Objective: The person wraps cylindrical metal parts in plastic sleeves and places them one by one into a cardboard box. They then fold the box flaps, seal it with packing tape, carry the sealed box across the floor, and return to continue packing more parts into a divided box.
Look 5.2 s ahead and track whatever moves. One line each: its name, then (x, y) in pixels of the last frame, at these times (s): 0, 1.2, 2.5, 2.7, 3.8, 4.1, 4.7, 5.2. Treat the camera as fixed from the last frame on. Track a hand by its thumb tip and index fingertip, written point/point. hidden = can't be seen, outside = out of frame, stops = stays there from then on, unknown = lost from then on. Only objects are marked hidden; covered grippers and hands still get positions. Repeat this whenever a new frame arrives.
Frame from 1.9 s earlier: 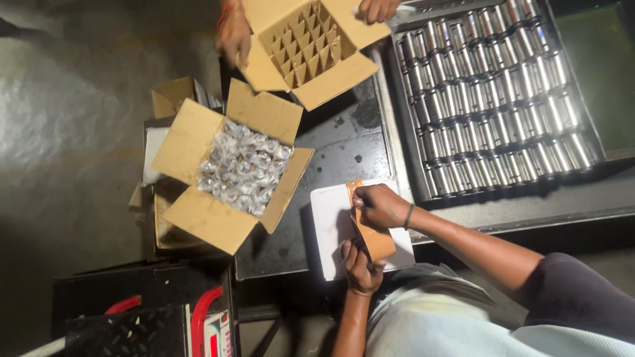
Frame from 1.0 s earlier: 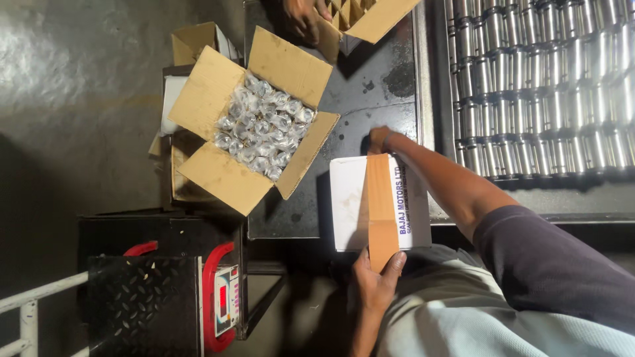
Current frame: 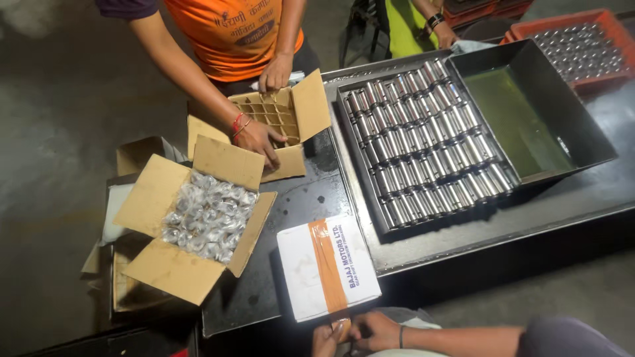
white Bajaj Motors printed box: (327, 268) (327, 268) (369, 258) (358, 258) outside outside outside outside
brown packing tape roll: (342, 332) (349, 320) (247, 300) stops
left hand: (346, 317)/(351, 313) outside (333, 283)/(346, 275) (338, 294)/(339, 284) outside outside outside outside
right hand: (346, 330)/(347, 323) (342, 294)/(345, 301) (383, 195)/(381, 205) (379, 201)/(369, 212) (214, 296)/(216, 293) (172, 283)/(172, 292) (136, 337)/(141, 345) outside

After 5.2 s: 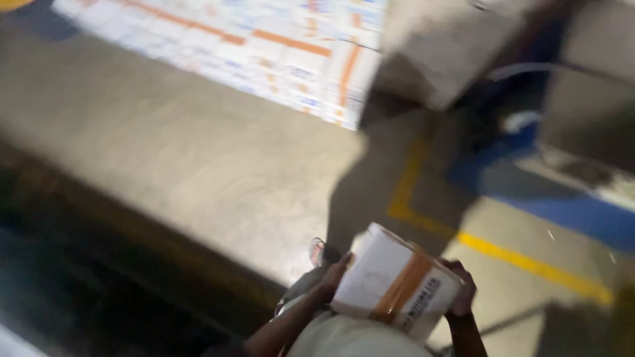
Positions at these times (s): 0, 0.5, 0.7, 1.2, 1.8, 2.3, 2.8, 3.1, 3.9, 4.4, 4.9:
white Bajaj Motors printed box: (399, 286) (294, 192) (260, 158) (230, 29) hidden hidden hidden hidden hidden hidden hidden
left hand: (352, 254)/(366, 265) (270, 233)/(284, 218) (250, 194)/(260, 184) (245, 62)/(248, 73) (290, 124)/(297, 130) (369, 157)/(369, 155) (373, 204)/(373, 198) (387, 272)/(386, 265) outside outside outside
right hand: (460, 264)/(445, 257) (295, 140)/(288, 154) (242, 120)/(242, 128) (213, 12)/(210, 14) (210, 67)/(219, 70) (275, 140)/(275, 141) (268, 207)/(267, 202) (283, 289)/(278, 276) outside outside outside

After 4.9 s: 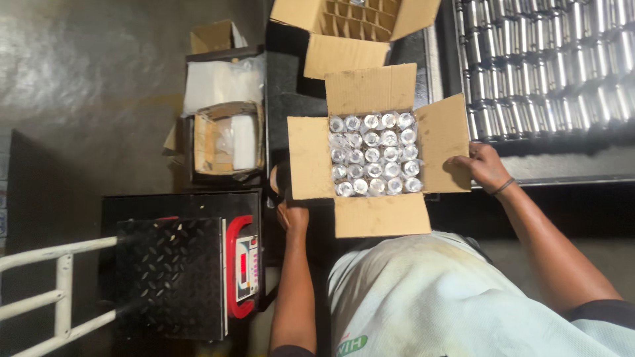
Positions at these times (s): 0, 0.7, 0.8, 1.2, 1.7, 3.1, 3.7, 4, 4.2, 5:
white carton filled with wrapped parts: (375, 154) (392, 161) (394, 160) (397, 160) (398, 158) (392, 160) stops
left hand: (300, 198)/(291, 194) (324, 175)/(326, 171) (328, 175)/(328, 170) (336, 173)/(333, 165) (343, 168)/(332, 159) (331, 152)/(346, 150) (387, 162)/(340, 150) (390, 163)/(339, 148) (396, 172)/(339, 144) (396, 178)/(340, 144)
right hand: (455, 159)/(452, 156) (446, 172)/(443, 166) (408, 192)/(403, 188) (379, 197)/(378, 193) (362, 185)/(360, 178) (468, 131)/(459, 126) (404, 150)/(426, 134) (402, 152)/(431, 136) (400, 149)/(432, 132) (390, 108)/(404, 107)

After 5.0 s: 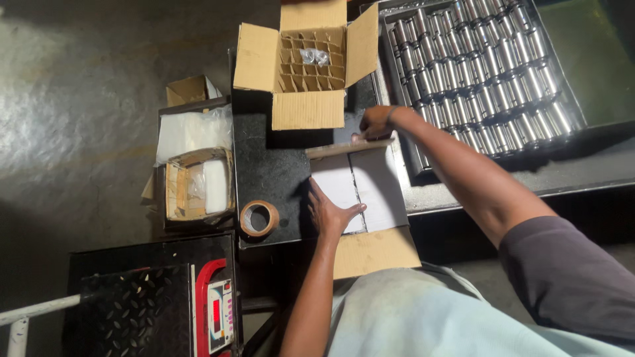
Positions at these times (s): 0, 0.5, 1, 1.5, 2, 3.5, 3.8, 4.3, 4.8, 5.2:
brown packing tape roll: (259, 218) (259, 218) (259, 218) (259, 218) (259, 218) (344, 198) (344, 196) (346, 203) (346, 201) (342, 212)
white carton filled with wrapped parts: (357, 191) (358, 197) (353, 198) (366, 208) (352, 218) stops
left hand: (365, 208)/(309, 180) (336, 264)/(337, 260) (342, 214)/(326, 212) (342, 192)/(324, 175) (338, 202)/(334, 193) (354, 224)/(344, 212) (352, 226)/(344, 208) (357, 225)/(346, 208) (357, 226)/(344, 212) (364, 233)/(335, 220)
right hand: (351, 143)/(366, 141) (359, 187)/(361, 165) (361, 193)/(385, 172) (388, 212)/(401, 191) (321, 186)/(335, 175) (357, 213)/(359, 193) (345, 206)/(343, 196) (347, 205)/(340, 187) (344, 193)/(339, 184) (335, 165)/(335, 161)

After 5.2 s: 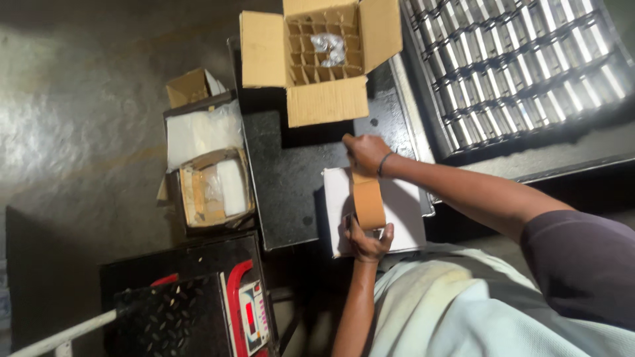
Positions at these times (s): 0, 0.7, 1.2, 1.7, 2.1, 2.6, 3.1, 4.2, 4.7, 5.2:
brown packing tape roll: (369, 206) (370, 204) (371, 210) (369, 274) (371, 267) (374, 267) (314, 274) hidden (299, 201) hidden
white carton filled with wrapped parts: (373, 210) (381, 209) (375, 205) (371, 204) (373, 207) (373, 207) (373, 207) (333, 248) (238, 275) (233, 281)
left hand: (392, 224)/(360, 213) (393, 220)/(376, 207) (396, 240)/(379, 230) (372, 253)/(364, 262) (373, 257)/(373, 260) (349, 273)/(346, 274) (340, 288)/(337, 289) (355, 315)/(334, 310) (270, 340)/(271, 343) (198, 339)/(203, 328)
right hand: (353, 155)/(353, 149) (363, 165)/(365, 159) (334, 181)/(345, 168) (330, 185)/(333, 174) (374, 262)/(378, 261) (364, 242)/(364, 246) (331, 289)/(321, 281) (319, 171)/(318, 183) (223, 218)/(237, 221) (207, 227)/(201, 226)

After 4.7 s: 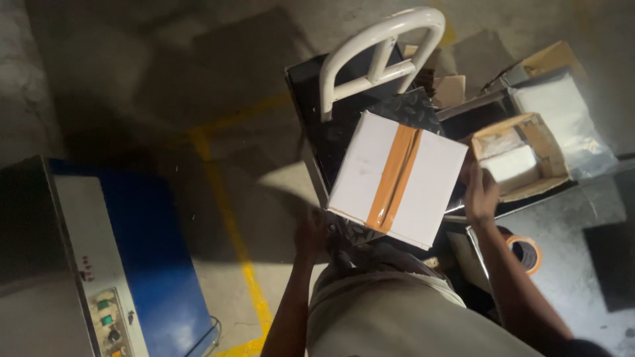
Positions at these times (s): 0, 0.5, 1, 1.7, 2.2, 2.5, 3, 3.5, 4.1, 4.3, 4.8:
white carton filled with wrapped parts: (397, 179) (389, 175) (409, 193) outside outside outside outside outside hidden hidden hidden
left hand: (326, 214)/(318, 212) (329, 149)/(336, 150) (357, 237)/(369, 232) outside outside outside outside outside outside outside outside
right hand: (476, 166)/(463, 175) (449, 142)/(443, 132) (417, 125)/(407, 114) outside outside outside outside outside outside outside outside

